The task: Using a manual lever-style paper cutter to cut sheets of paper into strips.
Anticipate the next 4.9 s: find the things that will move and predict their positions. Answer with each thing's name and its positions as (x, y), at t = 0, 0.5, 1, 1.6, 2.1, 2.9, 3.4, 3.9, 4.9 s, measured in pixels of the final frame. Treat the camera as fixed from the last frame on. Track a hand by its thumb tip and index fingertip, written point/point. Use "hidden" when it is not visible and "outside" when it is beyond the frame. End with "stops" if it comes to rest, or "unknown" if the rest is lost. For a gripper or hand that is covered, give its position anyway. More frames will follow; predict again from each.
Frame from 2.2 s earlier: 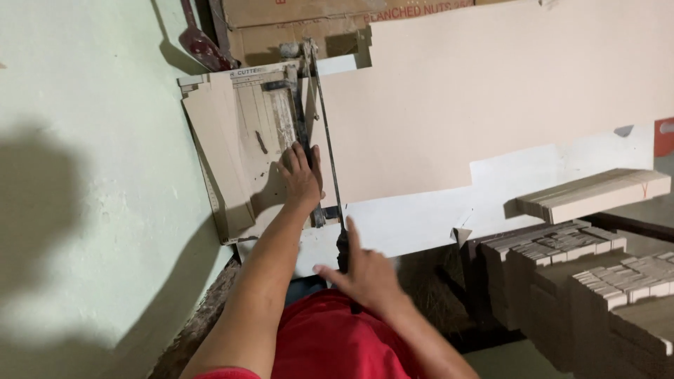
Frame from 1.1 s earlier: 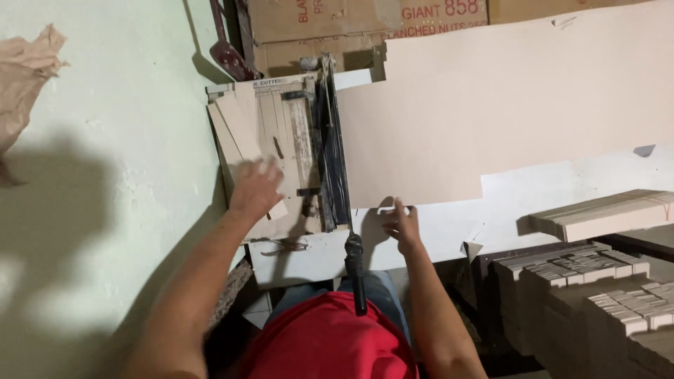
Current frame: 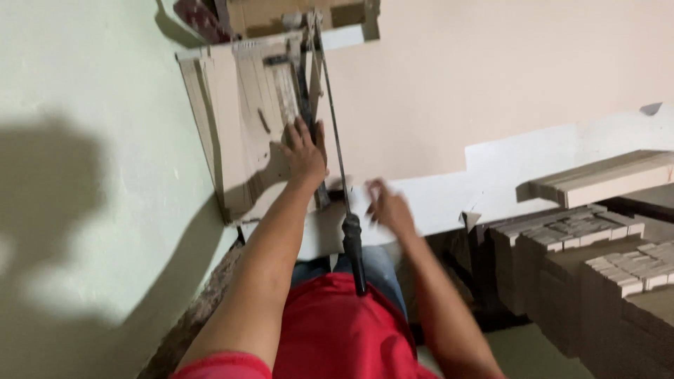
paper cutter blade lever with black handle: (344, 184) (342, 166) (344, 182) (344, 182) (343, 174) (337, 159) (342, 179) (342, 179) (345, 160)
short beige paper sheet: (390, 111) (390, 111) (390, 111) (383, 112) (382, 115) (390, 115) (390, 115) (377, 123) (384, 113)
beige paper strip: hidden (325, 119) (258, 123) hidden hidden hidden hidden hidden hidden
beige paper strip: hidden hidden hidden hidden hidden (324, 117) (304, 134) hidden hidden
left hand: (327, 169)/(317, 124) (327, 168)/(323, 122) (295, 185)/(298, 184) (326, 170)/(319, 126) (330, 174)/(318, 129) (327, 174)/(319, 126) (324, 188)/(321, 193) (285, 172)/(281, 164) (331, 172)/(322, 124)
right hand: (364, 190)/(367, 192) (350, 244)/(358, 205) (391, 183)/(394, 186) (373, 176)/(367, 186) (330, 246)/(355, 207) (348, 230)/(354, 202) (388, 189)/(395, 188) (391, 184)/(392, 190) (346, 238)/(358, 204)

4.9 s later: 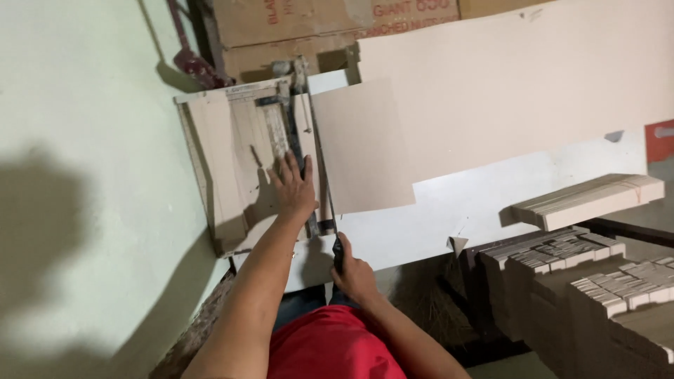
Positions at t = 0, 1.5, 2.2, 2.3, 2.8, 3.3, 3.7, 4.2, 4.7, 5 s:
paper cutter blade lever with black handle: (330, 192) (330, 210) (331, 212) (334, 210) (334, 210) (334, 210) (332, 207) (330, 191) (334, 212) (331, 210)
short beige paper sheet: (364, 147) (348, 147) (350, 146) (350, 146) (347, 170) (338, 154) (338, 148) stops
beige paper strip: hidden hidden (308, 152) (308, 158) (225, 163) hidden hidden hidden hidden hidden
beige paper strip: hidden hidden hidden hidden hidden hidden hidden (311, 153) (309, 150) (237, 159)
left hand: (317, 203)/(307, 159) (327, 192)/(299, 159) (324, 195)/(321, 173) (327, 209)/(322, 201) (249, 214)/(249, 219) (306, 199)/(301, 162) (314, 201)/(296, 162) (316, 200)/(305, 156) (320, 207)/(320, 197) (276, 223)/(281, 220)
right hand: (333, 268)/(343, 233) (346, 218)/(349, 219) (341, 249)/(346, 234) (359, 220)/(358, 221) (373, 218)/(376, 227) (358, 206)/(353, 213) (326, 251)/(339, 223) (339, 260)/(343, 229) (343, 237)/(344, 224) (352, 210)/(377, 184)

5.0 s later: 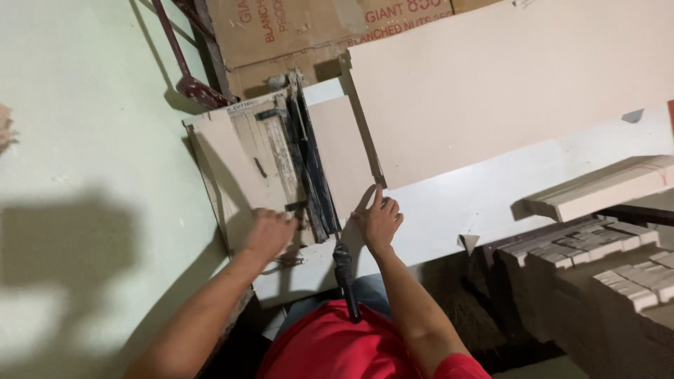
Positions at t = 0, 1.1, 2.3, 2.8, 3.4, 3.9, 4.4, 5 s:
paper cutter blade lever with black handle: (333, 216) (333, 216) (331, 214) (337, 216) (337, 216) (337, 216) (331, 207) (332, 199)
short beige paper sheet: (343, 156) (331, 165) (336, 160) (341, 160) (348, 154) (322, 161) (323, 163) (332, 162)
beige paper strip: hidden hidden (314, 162) (234, 175) hidden hidden hidden hidden
left hand: (283, 232)/(287, 229) (317, 209)/(309, 180) (332, 197)/(322, 186) (273, 217)/(278, 214) (284, 223)/(284, 214) (324, 214)/(312, 174) stops
right hand: (358, 215)/(380, 188) (370, 202)/(368, 194) (338, 261)/(350, 232) (329, 201)/(334, 195) (364, 188)/(366, 179) (345, 193)/(347, 186) (320, 283)/(344, 237) (348, 266)/(348, 234)

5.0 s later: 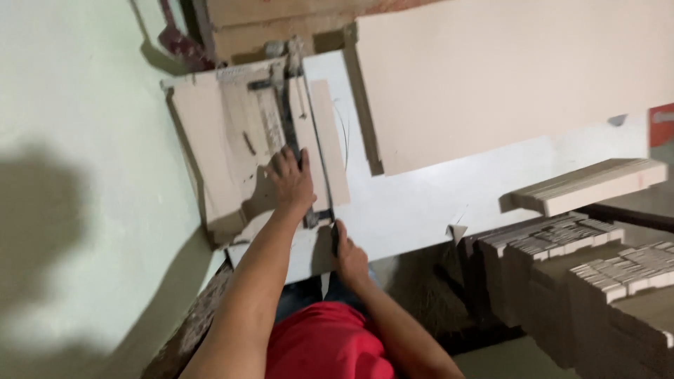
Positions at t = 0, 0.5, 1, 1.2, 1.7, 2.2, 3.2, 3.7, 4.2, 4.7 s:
paper cutter blade lever with black handle: (326, 181) (330, 198) (330, 198) (330, 198) (330, 198) (330, 198) (330, 198) (330, 198) (328, 193) (330, 198)
short beige paper sheet: (331, 142) (332, 137) (325, 145) (328, 142) (328, 141) (337, 137) (312, 143) (309, 133) (308, 135) (312, 138)
beige paper strip: (309, 142) (283, 162) (212, 151) hidden hidden hidden hidden hidden hidden hidden
left hand: (316, 196)/(306, 150) (306, 220)/(306, 220) (243, 209)/(239, 199) (247, 199)/(224, 168) (253, 201)/(239, 168) (259, 205)/(249, 173) (309, 191)/(302, 156) (309, 189)/(303, 144) (305, 185)/(305, 143) (322, 184)/(320, 158)
right hand: (339, 252)/(342, 219) (340, 194)/(353, 190) (336, 200)/(354, 189) (337, 201)/(351, 191) (336, 201)/(350, 191) (347, 191)/(350, 192) (325, 178)/(330, 175) (325, 170)/(327, 171) (317, 261)/(341, 222) (326, 258)/(345, 224)

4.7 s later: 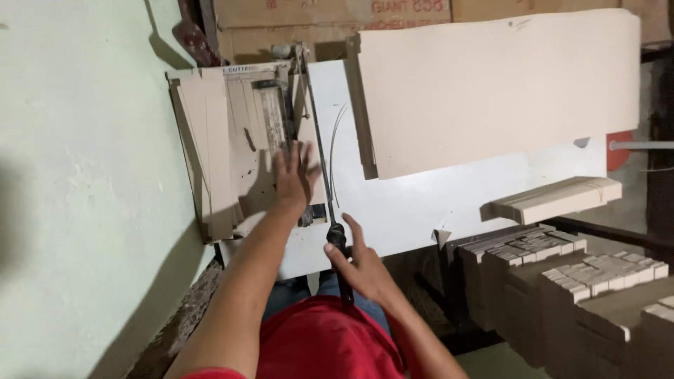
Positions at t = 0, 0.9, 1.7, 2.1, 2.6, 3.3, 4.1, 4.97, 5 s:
long beige paper sheet: (500, 89) (500, 89) (500, 89) (500, 89) (500, 89) (504, 93) (477, 141) (466, 122) (467, 121)
loose pile of beige paper strips: (210, 149) (211, 156) (215, 139) (210, 136) (211, 133) (214, 143) stops
left hand: (318, 184)/(316, 159) (187, 119)/(179, 108) (235, 141)/(179, 125) (243, 200)/(207, 186) (253, 196)/(204, 175) (283, 310)/(264, 296) (276, 286)/(265, 268) (308, 187)/(299, 145) (307, 188)/(297, 147)
right hand: (326, 250)/(343, 220) (395, 238)/(402, 232) (402, 270)/(408, 264) (394, 285)/(402, 279) (402, 278)/(406, 272) (435, 166)/(435, 179) (372, 211)/(375, 211) (351, 205)/(352, 219) (349, 205)/(350, 215)

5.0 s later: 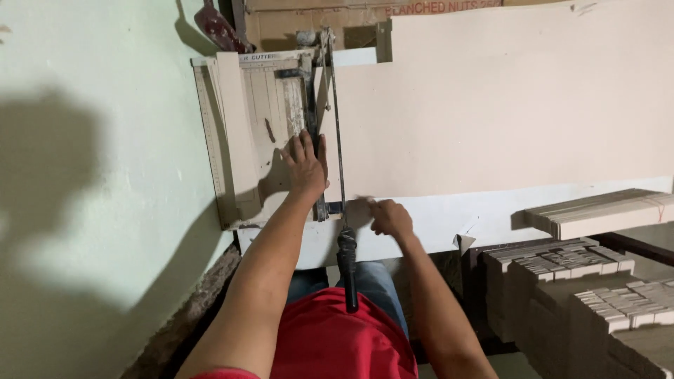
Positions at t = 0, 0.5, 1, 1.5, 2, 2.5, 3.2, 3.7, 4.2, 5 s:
paper cutter blade lever with black handle: (342, 192) (342, 178) (344, 192) (344, 192) (344, 192) (339, 175) (344, 191) (344, 191) (344, 191) (343, 198)
long beige paper sheet: (505, 124) (514, 126) (514, 126) (526, 137) (509, 121) (514, 121) (514, 121) (514, 136) (506, 124) (512, 135)
beige paper strip: hidden (326, 133) (318, 161) (241, 136) (238, 143) (238, 143) hidden hidden hidden hidden
beige paper strip: hidden hidden hidden hidden hidden (323, 130) (266, 139) (238, 137) hidden hidden
left hand: (326, 184)/(318, 141) (324, 180)/(321, 140) (332, 190)/(327, 190) (263, 180)/(266, 171) (328, 182)/(320, 134) (317, 176)/(320, 134) (280, 193)/(277, 201) (281, 183)/(284, 171) (324, 179)/(311, 143) (330, 185)/(329, 172)
right hand: (367, 205)/(368, 215) (340, 252)/(352, 222) (376, 215)/(375, 213) (406, 206)/(407, 214) (380, 191)/(378, 200) (341, 253)/(350, 221) (391, 202)/(395, 202) (394, 203)/(397, 209) (370, 198)/(370, 210) (352, 234)/(360, 214)

